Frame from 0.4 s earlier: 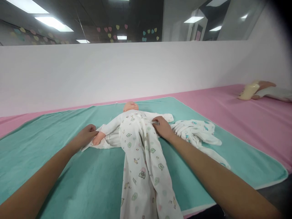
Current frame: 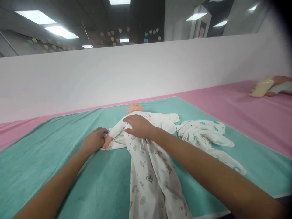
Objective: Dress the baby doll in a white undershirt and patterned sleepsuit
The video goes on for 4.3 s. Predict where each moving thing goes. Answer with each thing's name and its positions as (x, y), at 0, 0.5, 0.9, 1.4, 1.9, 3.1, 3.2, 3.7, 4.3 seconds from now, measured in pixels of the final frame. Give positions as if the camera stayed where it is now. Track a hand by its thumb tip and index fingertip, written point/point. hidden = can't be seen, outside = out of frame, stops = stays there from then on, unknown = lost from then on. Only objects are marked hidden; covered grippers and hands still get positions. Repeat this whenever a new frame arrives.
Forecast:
white sleepsuit with animal pattern: (148, 156) (150, 153) (149, 154) (149, 155) (142, 158) (148, 155) stops
left hand: (106, 138)/(108, 134) (98, 138)/(100, 136) (108, 135)/(105, 135) (101, 136)/(97, 140) (89, 124)/(93, 129) (98, 133)/(96, 136) (97, 134)/(96, 136) (101, 136)/(99, 138) (100, 137)/(99, 139)
right hand: (127, 130)/(124, 123) (106, 136)/(112, 129) (104, 126)/(109, 121) (103, 130)/(107, 126) (105, 133)/(110, 127) (102, 134)/(112, 128) stops

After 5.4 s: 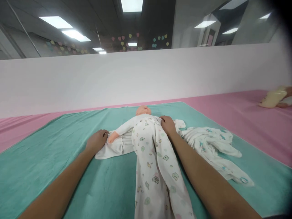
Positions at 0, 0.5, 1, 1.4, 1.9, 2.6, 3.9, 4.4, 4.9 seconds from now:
baby doll with white cloth body: (147, 127) (147, 127) (147, 127) (147, 127) (147, 127) (147, 127) (147, 127) (148, 127) (141, 129)
white sleepsuit with animal pattern: (154, 157) (156, 157) (157, 157) (157, 156) (157, 157) (157, 157) (156, 157) (154, 156) (146, 149)
left hand: (108, 133)/(109, 135) (111, 133)/(107, 139) (112, 134)/(107, 140) (112, 134)/(106, 141) (112, 134)/(106, 141) (111, 134)/(107, 141) (110, 131)/(107, 137) (149, 122)/(148, 118) (155, 128)/(157, 116)
right hand: (163, 120)/(159, 118) (171, 119)/(168, 119) (170, 120)/(168, 119) (170, 120)/(168, 119) (170, 120)/(168, 120) (170, 120)/(168, 120) (171, 120)/(168, 119) (169, 118)/(174, 119) (179, 114)/(178, 118)

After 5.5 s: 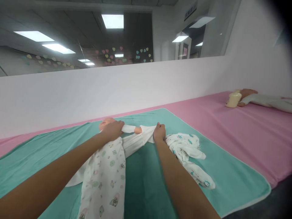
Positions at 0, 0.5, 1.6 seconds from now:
baby doll with white cloth body: (106, 143) (109, 144) (109, 150)
white sleepsuit with animal pattern: (107, 165) (111, 170) (104, 190)
left hand: (124, 130)/(123, 128) (133, 135)/(132, 133) (98, 166)/(95, 169)
right hand: (160, 123)/(158, 127) (155, 121)/(153, 126) (118, 181)/(124, 169)

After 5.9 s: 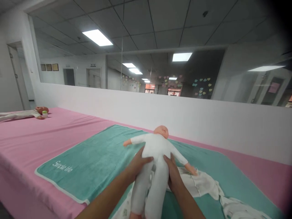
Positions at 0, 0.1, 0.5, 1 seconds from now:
baby doll with white cloth body: (156, 152) (147, 147) (111, 144) (113, 146)
white sleepsuit with animal pattern: (189, 184) (189, 184) (189, 184) (150, 172)
left hand: (152, 159)/(152, 147) (142, 152)/(144, 140) (96, 163)/(99, 157) (126, 203)/(127, 185)

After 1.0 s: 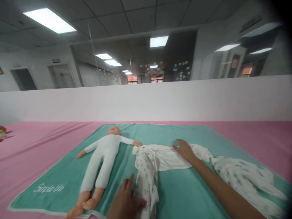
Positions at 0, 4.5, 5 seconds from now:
left hand: (135, 197)/(132, 181) (218, 214)/(212, 207) (247, 171)/(237, 167)

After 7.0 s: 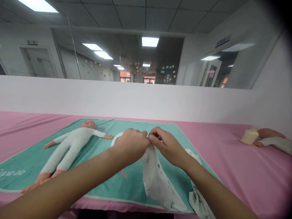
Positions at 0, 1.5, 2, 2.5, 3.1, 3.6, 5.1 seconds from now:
white undershirt with teal print: (154, 173) (146, 161) (139, 148) (139, 143) (138, 142) (138, 148) (137, 146)
right hand: (149, 138)/(150, 140) (175, 146)/(176, 154) (156, 134)/(156, 137) (159, 150)/(161, 147) (162, 149)/(161, 144) (167, 146)/(169, 145) (169, 135)/(169, 135)

